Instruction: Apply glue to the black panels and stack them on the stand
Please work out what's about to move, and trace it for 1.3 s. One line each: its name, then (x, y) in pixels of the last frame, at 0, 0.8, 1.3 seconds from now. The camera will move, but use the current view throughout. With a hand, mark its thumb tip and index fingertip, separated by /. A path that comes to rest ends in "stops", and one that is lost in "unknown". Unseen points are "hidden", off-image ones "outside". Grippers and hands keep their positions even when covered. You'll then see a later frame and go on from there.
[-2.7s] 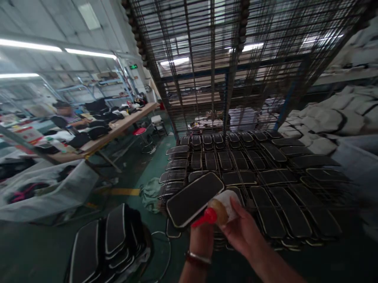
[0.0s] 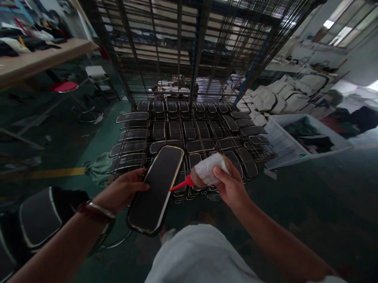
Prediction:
glue bottle with red nozzle: (206, 172) (190, 187) (183, 160)
black panel with white edging: (157, 189) (148, 178) (154, 187)
left hand: (154, 188)/(156, 176) (144, 179)/(144, 171) (150, 189)/(154, 176)
right hand: (214, 168)/(215, 159) (199, 180)/(198, 173) (186, 159)/(192, 149)

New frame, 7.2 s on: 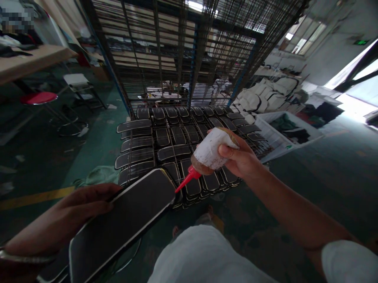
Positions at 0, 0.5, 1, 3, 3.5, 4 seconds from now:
glue bottle with red nozzle: (210, 153) (213, 147) (207, 160) (212, 163) (194, 177) (205, 171)
black panel with white edging: (124, 224) (137, 212) (142, 211) (140, 176) (162, 158) (172, 170)
left hand: (115, 204)/(117, 192) (131, 206)/(131, 188) (136, 199)/(136, 184) (132, 186)/(125, 174) (173, 167)/(173, 162) (178, 182)/(173, 175)
right hand: (218, 148)/(214, 135) (221, 141)/(221, 142) (214, 155)/(214, 150) (217, 164)/(223, 149) (204, 167)/(197, 168) (213, 159)/(204, 161)

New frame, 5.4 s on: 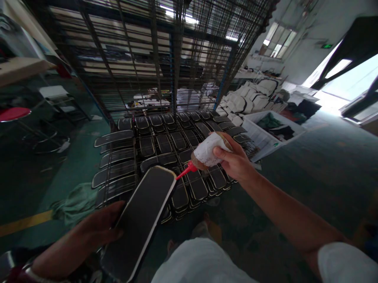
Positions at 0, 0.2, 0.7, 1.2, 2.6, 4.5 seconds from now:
glue bottle with red nozzle: (208, 153) (209, 152) (207, 162) (197, 183) (183, 174) (277, 164)
black panel with white edging: (141, 222) (143, 220) (147, 215) (147, 211) (156, 201) (192, 129)
left hand: (128, 228)/(138, 207) (133, 227)/(143, 208) (141, 220)/(149, 203) (140, 217)/(147, 202) (155, 210)/(155, 195) (192, 125)/(191, 128)
right hand: (213, 150)/(213, 138) (215, 147)/(215, 142) (213, 157)/(214, 154) (203, 178)/(205, 169) (185, 173)/(190, 160) (279, 164)/(278, 161)

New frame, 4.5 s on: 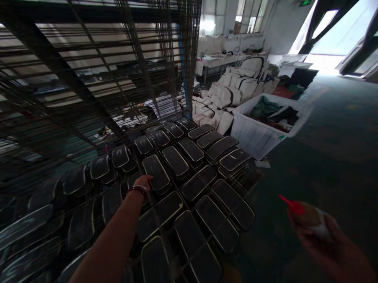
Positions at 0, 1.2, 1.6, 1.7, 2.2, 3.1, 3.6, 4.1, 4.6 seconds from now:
glue bottle with red nozzle: (311, 219) hidden hidden hidden outside hidden hidden hidden hidden
black panel with white edging: (156, 171) (148, 196) stops

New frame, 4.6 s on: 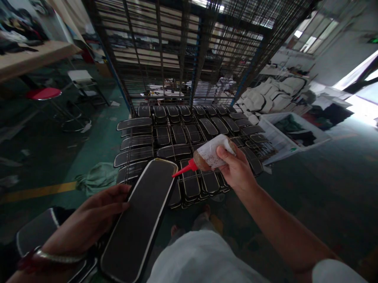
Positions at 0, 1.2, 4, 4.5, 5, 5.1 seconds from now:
glue bottle with red nozzle: (211, 154) (197, 186) (227, 167) (232, 151) stops
black panel with white edging: (140, 219) (133, 198) (166, 199) (165, 203) stops
left hand: (135, 208)/(135, 191) (122, 197)/(116, 189) (156, 200)/(155, 182) unknown
right hand: (217, 147)/(218, 145) (203, 183)/(205, 169) (238, 157)/(226, 155) (238, 151)/(232, 133) (238, 148)/(237, 142) (238, 147)/(236, 144)

